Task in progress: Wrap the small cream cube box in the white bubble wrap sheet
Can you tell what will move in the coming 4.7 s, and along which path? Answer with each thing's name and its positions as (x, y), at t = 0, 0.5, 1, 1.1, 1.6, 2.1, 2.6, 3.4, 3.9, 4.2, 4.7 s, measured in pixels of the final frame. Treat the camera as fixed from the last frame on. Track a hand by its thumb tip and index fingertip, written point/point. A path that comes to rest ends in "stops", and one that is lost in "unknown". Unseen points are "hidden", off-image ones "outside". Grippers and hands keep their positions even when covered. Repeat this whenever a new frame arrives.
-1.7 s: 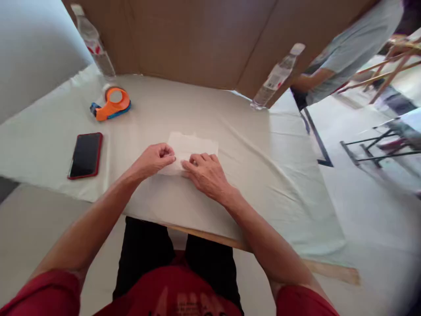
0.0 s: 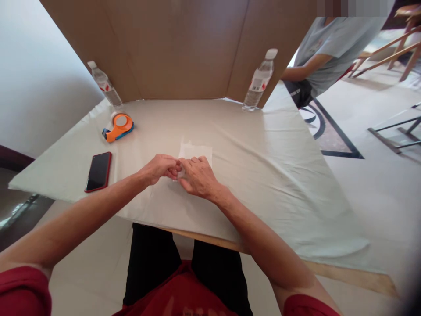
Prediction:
white bubble wrap sheet: (195, 154) (196, 165) (195, 164) (195, 164) (194, 165) (190, 160) stops
left hand: (178, 169)/(181, 166) (182, 170)/(186, 168) (182, 170)/(188, 167) (182, 170)/(188, 167) (186, 175)/(189, 172) (186, 174)/(190, 171) (187, 173)/(191, 174) (188, 175)/(187, 168) (188, 177)/(190, 161) (187, 177)/(194, 168) (187, 176)/(193, 171)
right hand: (182, 178)/(180, 167) (210, 165)/(210, 161) (202, 172)/(213, 158) (206, 172)/(220, 159) (203, 172)/(215, 163) (200, 175)/(203, 164) (190, 168)/(193, 161) (193, 179)/(190, 157) (194, 165)/(192, 154) (194, 166)/(188, 157) (191, 153)/(195, 151)

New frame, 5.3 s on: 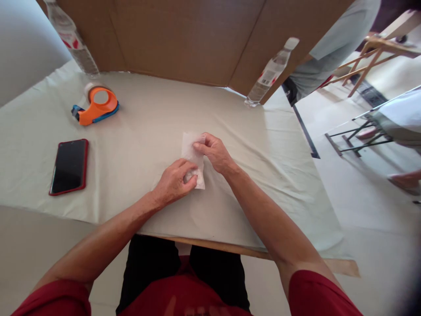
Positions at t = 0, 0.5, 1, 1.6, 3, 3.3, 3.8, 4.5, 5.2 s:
white bubble wrap sheet: (193, 157) (194, 171) (192, 182) (188, 173) stops
left hand: (193, 175)/(197, 170) (194, 175)/(190, 158) (184, 189)/(192, 174) (187, 166)/(185, 157) (192, 170)/(183, 147) (193, 170)/(185, 148) (192, 169)/(190, 158) (188, 168)/(190, 159) (180, 164)/(182, 155)
right hand: (194, 145)/(197, 145) (199, 171)/(197, 173) (201, 188)/(192, 187) (194, 162)/(197, 166) (194, 162)/(194, 152) (194, 159)/(194, 166) (192, 168)/(187, 168) (207, 160)/(198, 161) (203, 166)/(197, 162)

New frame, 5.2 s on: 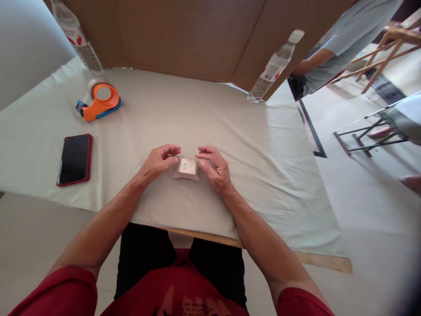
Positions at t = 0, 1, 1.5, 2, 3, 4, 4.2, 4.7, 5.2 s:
white bubble wrap sheet: (187, 169) (187, 169) (187, 168) (187, 169) (187, 168) (189, 158) (188, 159) (186, 159) (193, 156)
small cream cube box: (188, 167) (188, 167) (188, 166) (188, 167) (187, 166) (182, 175) (180, 177) (179, 174) (185, 170)
left hand: (178, 159)/(181, 150) (175, 157)/(178, 150) (175, 159)/(179, 152) (176, 158)/(178, 152) (184, 166)/(183, 154) (183, 160)/(186, 145) (181, 156)/(181, 157) stops
right hand: (201, 161)/(195, 157) (198, 160)/(198, 157) (194, 165)/(191, 157) (208, 153)/(202, 150) (189, 160)/(188, 161) (193, 120)/(195, 127) (202, 112)/(198, 119) (187, 154)/(191, 155) (207, 147)/(204, 152)

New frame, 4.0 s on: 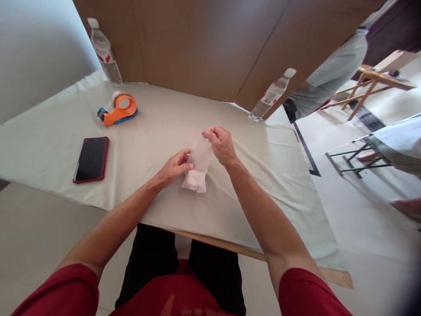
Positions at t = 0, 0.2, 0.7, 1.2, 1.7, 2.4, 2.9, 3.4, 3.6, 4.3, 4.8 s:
small cream cube box: (194, 180) (192, 182) (192, 179) (198, 175) (198, 175) (198, 175) (198, 172) (250, 179) (254, 178) (249, 179) (206, 167)
left hand: (194, 166)/(196, 154) (191, 163)/(191, 164) (191, 159)/(191, 160) (192, 161)/(186, 158) (174, 155)/(172, 157) (186, 164)/(187, 173) (192, 191)/(191, 160) (195, 198)/(195, 171) (196, 198)/(196, 171) (199, 204)/(199, 186) (197, 207)/(197, 192)
right hand: (205, 132)/(206, 138) (213, 126)/(209, 132) (196, 162)/(200, 163) (215, 157)/(211, 162) (221, 156)/(222, 154) (209, 196)/(204, 190) (199, 177)/(200, 166) (253, 177)/(258, 167) (222, 174)/(227, 159) (250, 187)/(251, 172) (207, 177)/(206, 163)

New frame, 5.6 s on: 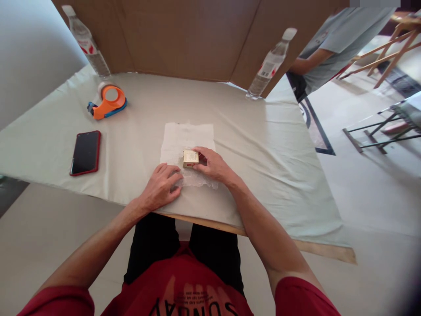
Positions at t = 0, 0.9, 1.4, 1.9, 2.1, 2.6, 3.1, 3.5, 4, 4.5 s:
white bubble wrap sheet: (188, 154) (190, 144) (193, 145) (193, 148) (192, 150) (193, 149) (192, 148) (192, 147) (193, 146) (196, 146)
left hand: (178, 184)/(183, 180) (186, 160)/(184, 161) (187, 157)/(183, 161) (187, 157)/(183, 161) (188, 158)/(185, 156) (175, 158)/(177, 150) (171, 159)/(163, 154) (174, 159)/(166, 159) (176, 161)/(172, 157) (181, 155)/(178, 153)
right hand: (194, 166)/(189, 152) (199, 158)/(203, 158) (199, 157)/(203, 159) (199, 157)/(203, 159) (206, 153)/(206, 151) (189, 165)/(186, 162) (186, 164)/(184, 162) (186, 164)/(184, 162) (187, 164)/(184, 163) (185, 165)/(183, 158)

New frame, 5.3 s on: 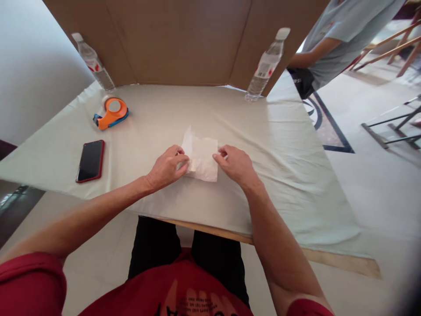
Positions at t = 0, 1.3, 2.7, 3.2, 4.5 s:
white bubble wrap sheet: (199, 156) (193, 151) (190, 152) (191, 153) (190, 171)
left hand: (185, 164)/(189, 162) (190, 167)/(192, 166) (192, 167)/(198, 163) (191, 167)/(197, 163) (193, 169)/(185, 167)
right hand: (214, 155)/(215, 154) (196, 159)/(202, 148) (197, 153)/(192, 154) (190, 143)/(194, 145) (191, 170)/(186, 171)

